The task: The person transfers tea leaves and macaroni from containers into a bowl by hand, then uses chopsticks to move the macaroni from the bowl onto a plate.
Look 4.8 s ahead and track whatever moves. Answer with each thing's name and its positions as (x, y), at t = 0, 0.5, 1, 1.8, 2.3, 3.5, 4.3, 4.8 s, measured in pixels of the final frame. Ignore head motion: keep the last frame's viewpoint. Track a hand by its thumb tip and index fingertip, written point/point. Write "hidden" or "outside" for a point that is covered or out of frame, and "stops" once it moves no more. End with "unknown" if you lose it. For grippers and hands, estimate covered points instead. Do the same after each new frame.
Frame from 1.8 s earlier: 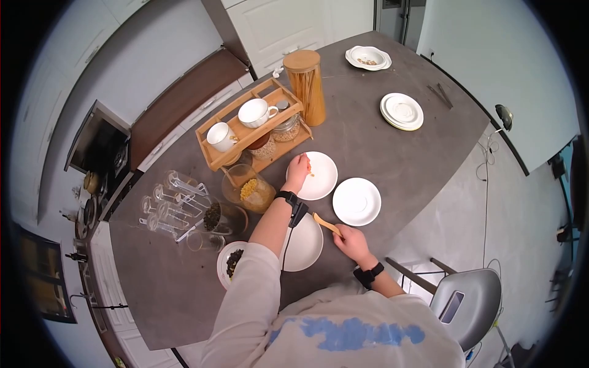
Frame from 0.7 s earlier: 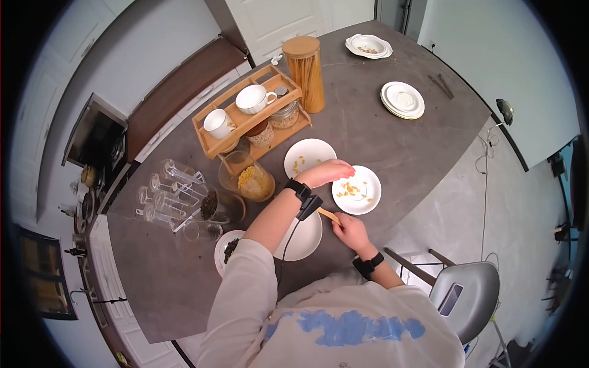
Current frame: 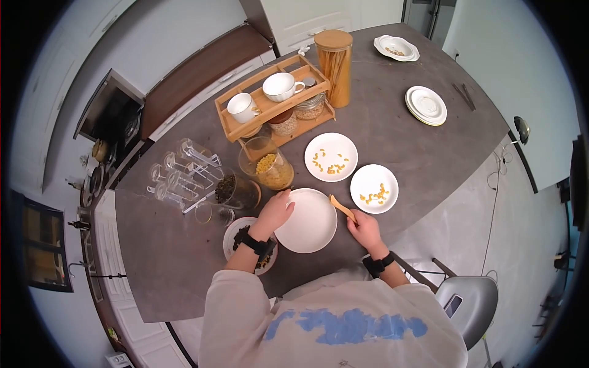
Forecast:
wooden tongs: (346, 212) (346, 211) (346, 211) (344, 214) (343, 216) (346, 210) (348, 205) (326, 216)
left hand: (292, 201)/(289, 192) (303, 195)/(297, 188) (308, 194)/(299, 193) (312, 192)/(301, 190) (314, 183)/(304, 179) (221, 266)/(217, 260) (230, 258)/(229, 248) (231, 259)/(228, 249)

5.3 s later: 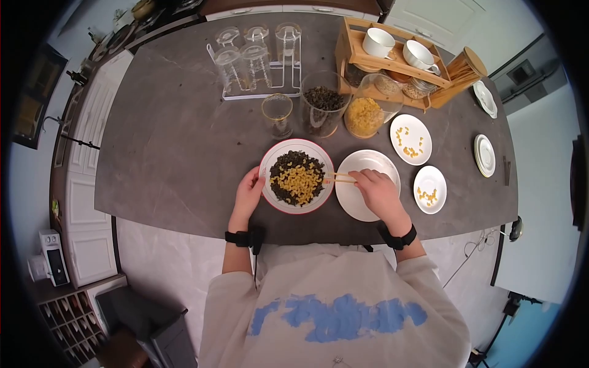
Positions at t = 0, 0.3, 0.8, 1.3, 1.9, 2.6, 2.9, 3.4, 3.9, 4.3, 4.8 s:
wooden tongs: (355, 179) (354, 179) (353, 172) (351, 172) (384, 183) (344, 161) (338, 160) (347, 161) (336, 159) (333, 163) (338, 162)
right hand: (358, 186)/(355, 175) (349, 184)/(345, 175) (348, 180)/(342, 170) (347, 180)/(341, 172) (379, 186)/(377, 180) (341, 172)/(336, 165) (335, 172)/(333, 167) (345, 173)/(341, 167) (334, 172)/(329, 167) (333, 175)/(330, 171) (337, 176)/(330, 170)

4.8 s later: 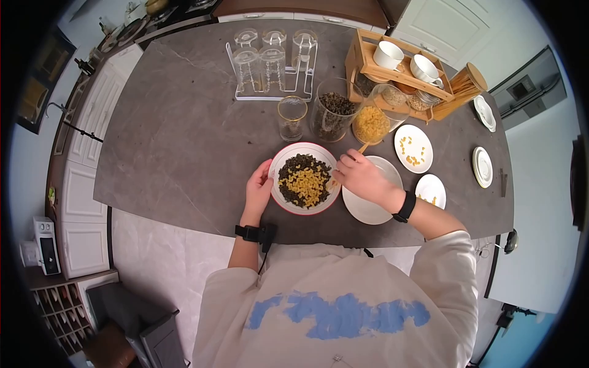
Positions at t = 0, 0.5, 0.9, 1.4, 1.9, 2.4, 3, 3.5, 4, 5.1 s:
wooden tongs: (347, 165) (351, 166) (376, 166) (358, 166) (344, 168) (368, 169) (374, 176) (331, 187) (323, 189) (326, 191)
few macaroni pieces: hidden (331, 186) (351, 183) (351, 193) stops
right hand: (346, 178)/(340, 172) (348, 178)/(345, 174) (373, 176)/(365, 169) (354, 176)/(346, 169) (341, 176)/(334, 169) (364, 174)/(358, 169) (371, 181)/(366, 174) (327, 196)/(321, 189) (319, 197)/(312, 191) (321, 197)/(315, 191)

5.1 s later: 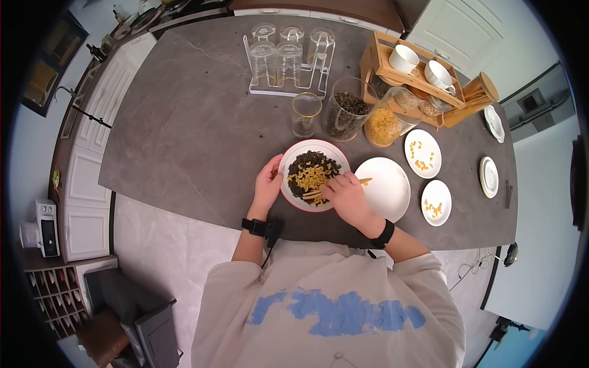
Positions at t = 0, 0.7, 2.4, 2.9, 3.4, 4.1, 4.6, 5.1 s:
wooden tongs: (336, 189) (348, 172) (347, 182) (381, 186) (381, 189) (359, 192) (352, 191) (350, 189)
right hand: (330, 195)/(324, 189) (340, 178)/(339, 167) (339, 185)/(339, 177) (373, 188)/(374, 180) (373, 192)/(375, 183) (350, 197)/(349, 185) (344, 195)/(346, 186) (342, 194)/(344, 185)

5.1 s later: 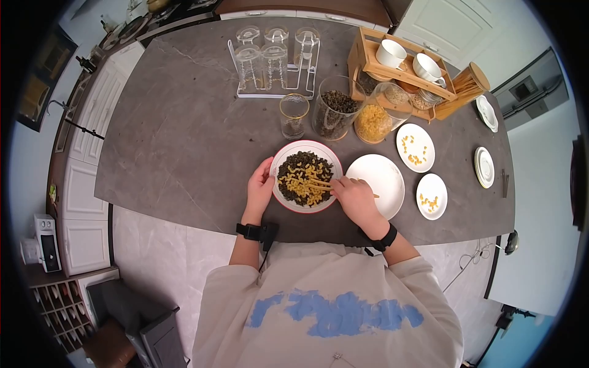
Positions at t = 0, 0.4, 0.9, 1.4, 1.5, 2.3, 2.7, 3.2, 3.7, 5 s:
wooden tongs: (342, 189) (344, 190) (343, 186) (343, 186) (347, 187) (383, 196) (364, 196) (352, 192) (373, 189) (355, 184)
right hand: (335, 193)/(336, 185) (336, 193)/(339, 186) (334, 191)/(334, 182) (335, 191)/(337, 183) (340, 191)/(341, 184) (377, 199)/(380, 193) (357, 201)/(359, 191) (343, 197)/(343, 186) (365, 193)/(367, 185) (348, 188)/(348, 180)

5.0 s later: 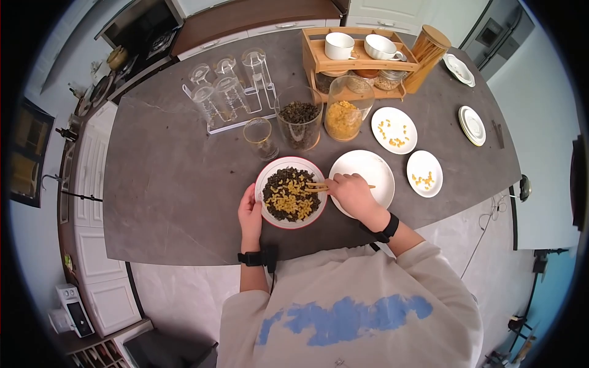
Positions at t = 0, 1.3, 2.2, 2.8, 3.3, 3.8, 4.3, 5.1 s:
wooden tongs: (338, 187) (345, 184) (356, 183) (338, 185) (335, 185) (366, 180) (364, 185) (356, 188)
right hand: (332, 192)/(330, 185) (339, 189)/(340, 182) (349, 188)/(351, 179) (332, 189)/(333, 186) (329, 189)/(330, 185) (359, 185)/(360, 177) (356, 188)/(357, 179) (348, 193)/(348, 183)

